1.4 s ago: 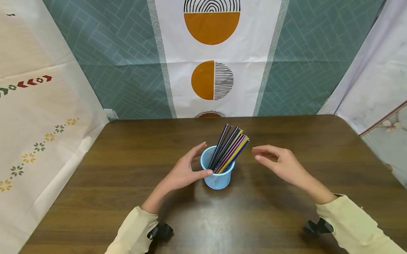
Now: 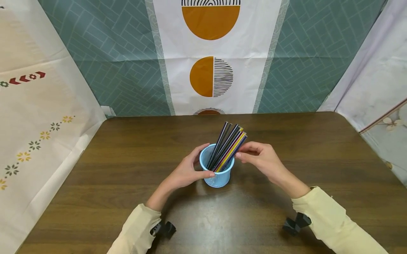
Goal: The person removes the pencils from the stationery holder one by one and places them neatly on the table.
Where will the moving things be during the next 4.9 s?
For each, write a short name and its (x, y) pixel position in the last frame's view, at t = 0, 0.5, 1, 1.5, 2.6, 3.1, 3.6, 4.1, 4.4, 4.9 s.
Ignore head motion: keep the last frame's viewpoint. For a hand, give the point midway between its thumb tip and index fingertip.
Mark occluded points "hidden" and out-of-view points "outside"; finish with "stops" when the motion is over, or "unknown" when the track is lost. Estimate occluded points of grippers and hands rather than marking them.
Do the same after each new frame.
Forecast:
dark blue pencil: (233, 156) (233, 157) (233, 156) (236, 150) (242, 133) (243, 136) (251, 140) (257, 145) (254, 152) (250, 160)
right hand: (236, 154) (235, 152) (234, 153) (237, 145) (243, 123) (242, 122) (248, 122) (253, 125) (250, 132) (245, 140)

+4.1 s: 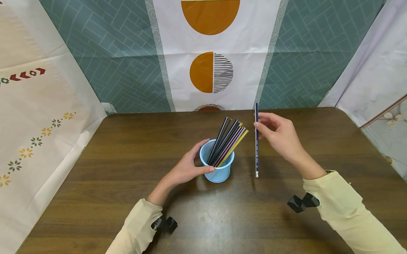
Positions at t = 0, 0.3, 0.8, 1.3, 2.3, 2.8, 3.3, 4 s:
dark blue pencil: (257, 140) (254, 147) (250, 156) (245, 166) stops
right hand: (252, 121) (250, 128) (245, 137) (241, 144) (239, 147) (238, 147) (238, 148) (242, 146)

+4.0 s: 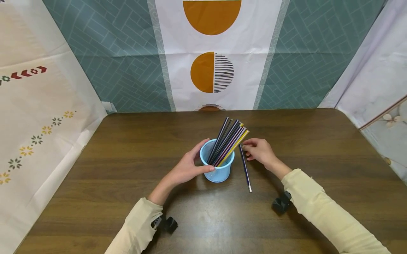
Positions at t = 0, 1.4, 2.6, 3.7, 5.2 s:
yellow pencil: (232, 150) (232, 150) (233, 149) (235, 142) (241, 129)
right hand: (242, 146) (237, 149) (234, 147) (236, 139) (241, 119)

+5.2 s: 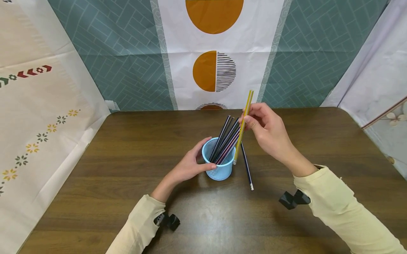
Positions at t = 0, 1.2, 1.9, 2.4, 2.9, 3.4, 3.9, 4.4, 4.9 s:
yellow pencil: (243, 128) (256, 140) (256, 149) (255, 154) (254, 159) (253, 162) stops
right hand: (243, 117) (252, 123) (250, 133) (249, 138) (248, 143) (247, 146) stops

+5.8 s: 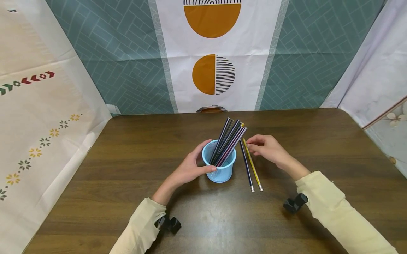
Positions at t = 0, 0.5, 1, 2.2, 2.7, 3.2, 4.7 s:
purple striped pencil: (232, 148) (232, 148) (232, 148) (232, 149) (234, 150) (236, 145) (232, 134)
right hand: (246, 146) (242, 147) (236, 147) (233, 146) (235, 146) (236, 142) (231, 128)

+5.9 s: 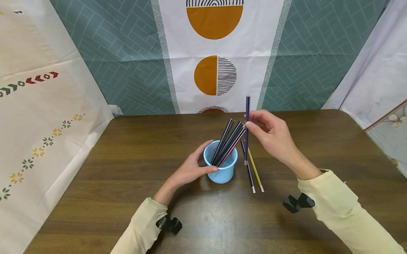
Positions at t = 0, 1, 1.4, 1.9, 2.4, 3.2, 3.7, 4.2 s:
purple striped pencil: (247, 131) (253, 141) (257, 146) (258, 153) (259, 159) (260, 163) stops
right hand: (245, 121) (250, 129) (252, 132) (251, 136) (252, 142) (253, 148) stops

